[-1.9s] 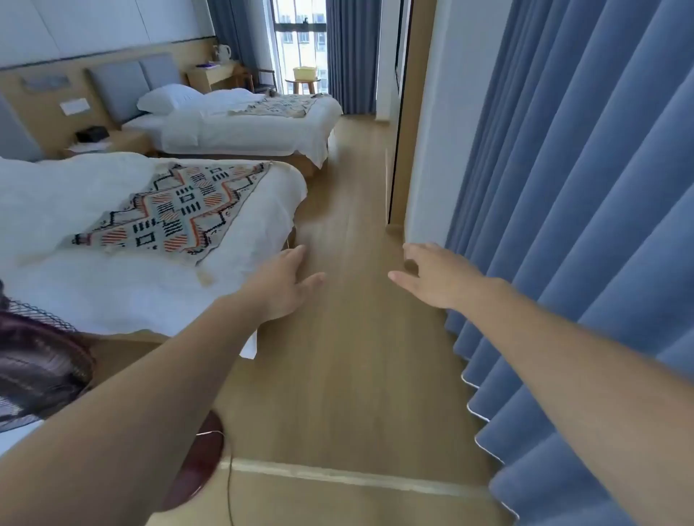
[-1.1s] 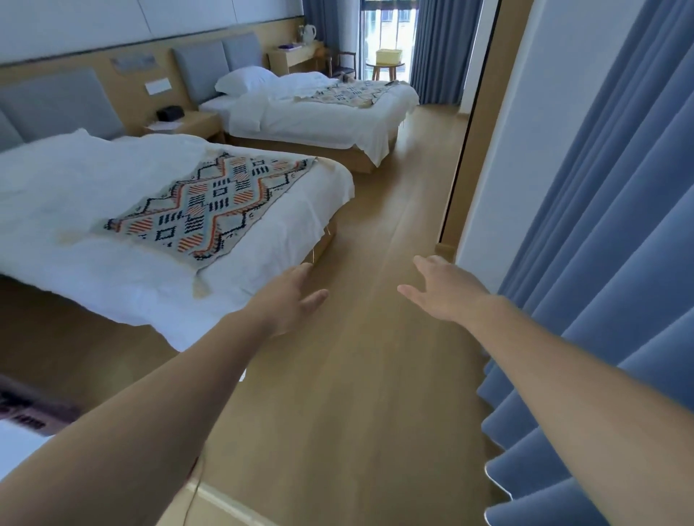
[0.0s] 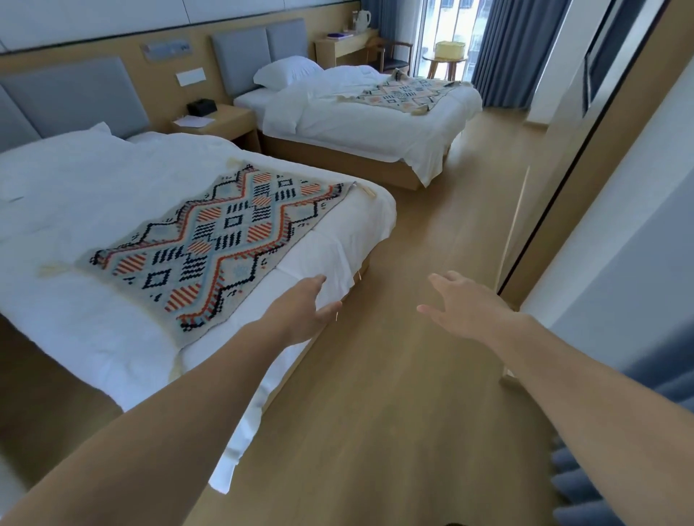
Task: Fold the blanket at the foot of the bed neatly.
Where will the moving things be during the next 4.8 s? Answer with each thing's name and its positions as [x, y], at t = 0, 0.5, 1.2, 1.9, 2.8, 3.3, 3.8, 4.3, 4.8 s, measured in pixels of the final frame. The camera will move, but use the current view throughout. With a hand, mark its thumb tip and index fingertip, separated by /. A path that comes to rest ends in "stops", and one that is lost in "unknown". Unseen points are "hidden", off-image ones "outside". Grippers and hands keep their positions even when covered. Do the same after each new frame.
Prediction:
patterned knit blanket with tassels: [222, 233] [222, 233] [222, 233] [222, 233] [222, 233] [222, 233] [222, 233] [239, 221] [237, 220]
left hand: [339, 303]/[322, 272] [370, 231]/[351, 216] [346, 182]/[330, 176] [306, 159]/[292, 158] [274, 162]/[263, 163] [262, 194]/[247, 193] [262, 204]/[248, 202] [260, 202]/[247, 201] [256, 181]/[247, 170]
right hand: [419, 305]/[432, 280] [431, 221]/[434, 209] [385, 166]/[383, 157] [334, 140]/[331, 138] [294, 151]/[290, 150] [271, 187]/[264, 181] [240, 176]/[234, 169] [251, 165]/[251, 165] [284, 164]/[280, 166]

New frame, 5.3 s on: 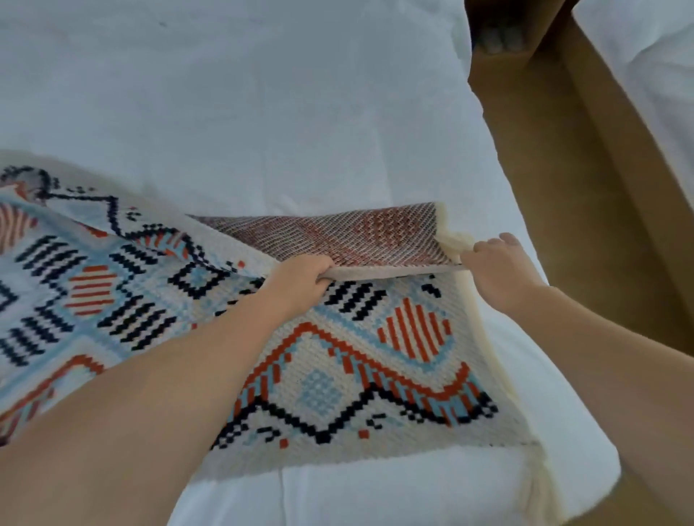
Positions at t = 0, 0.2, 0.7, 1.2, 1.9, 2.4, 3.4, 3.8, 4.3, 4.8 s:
patterned knit blanket with tassels: [211, 293] [199, 317] [223, 352] [210, 350] [222, 350] [222, 350] [222, 350] [198, 363] [213, 347] [205, 352]
left hand: [328, 275]/[326, 282] [345, 308]/[340, 325] [378, 406]/[379, 394] [358, 459]/[364, 436] outside outside outside outside outside/[14, 268] outside
right hand: [487, 260]/[460, 247] [511, 292]/[477, 281] [570, 388]/[537, 372] [526, 443]/[505, 427] outside outside [70, 315]/[69, 274] [84, 288]/[73, 247] [49, 356]/[31, 328] [38, 406]/[33, 367]

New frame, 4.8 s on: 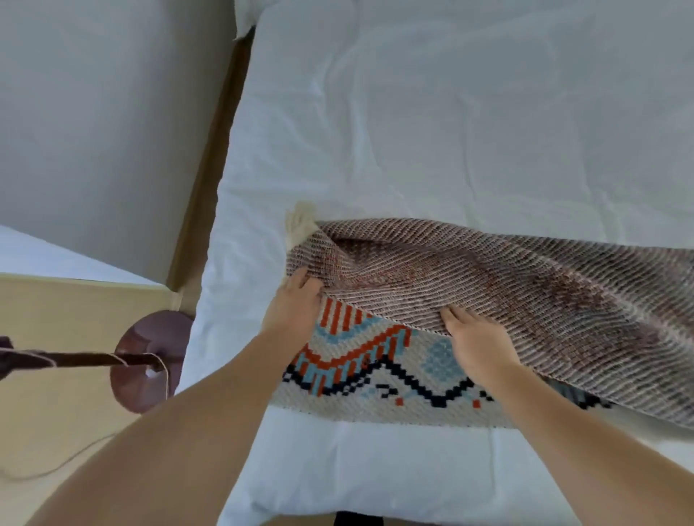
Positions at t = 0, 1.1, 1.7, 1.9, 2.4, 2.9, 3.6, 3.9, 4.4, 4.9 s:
patterned knit blanket with tassels: [515, 314] [508, 329] [534, 330] [534, 330] [534, 330] [534, 330] [534, 330] [534, 330] [577, 337] [657, 338]
left hand: [313, 292]/[319, 287] [278, 390]/[267, 369] [260, 382]/[247, 369] [345, 363]/[334, 334] [550, 370]/[528, 333] [643, 371]/[609, 332] outside outside outside outside
right hand: [461, 333]/[442, 297] [408, 418]/[407, 377] [417, 398]/[411, 367] [466, 394]/[457, 355] [648, 404]/[656, 369] outside outside outside outside outside

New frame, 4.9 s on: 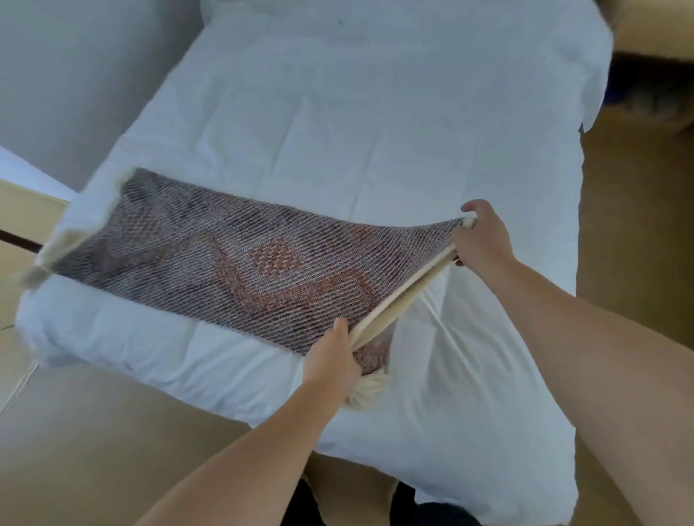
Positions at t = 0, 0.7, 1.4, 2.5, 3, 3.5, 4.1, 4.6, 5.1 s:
patterned knit blanket with tassels: [276, 266] [135, 283] [125, 275] [107, 236] [139, 248] [177, 242] stops
left hand: [347, 356]/[351, 340] [80, 356]/[78, 358] outside/[12, 300] [32, 238]/[46, 243] [68, 253]/[69, 251] [123, 234]/[127, 217] [185, 243]/[181, 224] [191, 249]/[187, 229] [196, 254]/[189, 232]
right hand: [466, 230]/[462, 209] [245, 213]/[233, 200] [161, 114]/[164, 121] [105, 129]/[115, 138] [134, 158]/[142, 165] [133, 202]/[151, 184] [237, 217]/[262, 201] [212, 244]/[238, 229] [234, 296]/[263, 283]

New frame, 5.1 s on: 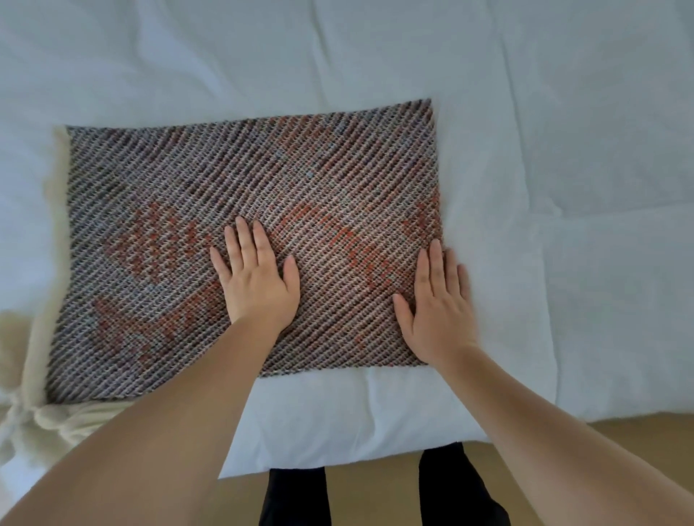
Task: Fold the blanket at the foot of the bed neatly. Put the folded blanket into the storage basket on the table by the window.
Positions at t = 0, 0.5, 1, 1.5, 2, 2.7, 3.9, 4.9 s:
patterned knit blanket with tassels: [249, 244] [260, 250] [194, 269] [152, 277] [172, 271] [180, 264] [168, 261] [232, 166]
left hand: [287, 255]/[249, 224] [350, 307]/[323, 265] [217, 320]/[216, 277] [27, 333]/[30, 306] [40, 330]/[27, 288] [116, 172]/[98, 138] [86, 251]/[47, 233] unknown
right hand: [398, 294]/[427, 252] [411, 199]/[410, 206] [214, 183]/[228, 201] [26, 205]/[63, 223] [37, 184]/[63, 202] [197, 167]/[235, 130] [212, 283]/[250, 245] unknown

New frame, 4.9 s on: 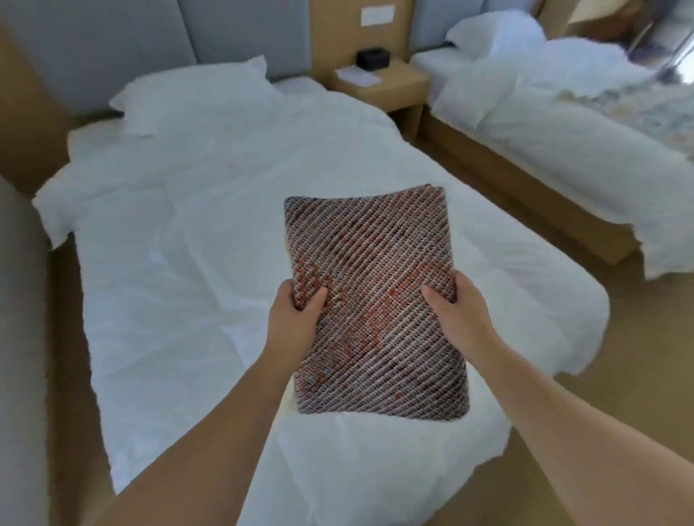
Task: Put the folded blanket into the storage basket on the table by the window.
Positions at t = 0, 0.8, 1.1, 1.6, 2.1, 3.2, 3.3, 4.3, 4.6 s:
patterned knit blanket with tassels: [374, 304] outside outside outside outside outside outside outside outside
left hand: [320, 291]/[308, 288] outside outside outside outside outside outside outside outside
right hand: [418, 286]/[425, 273] outside unknown

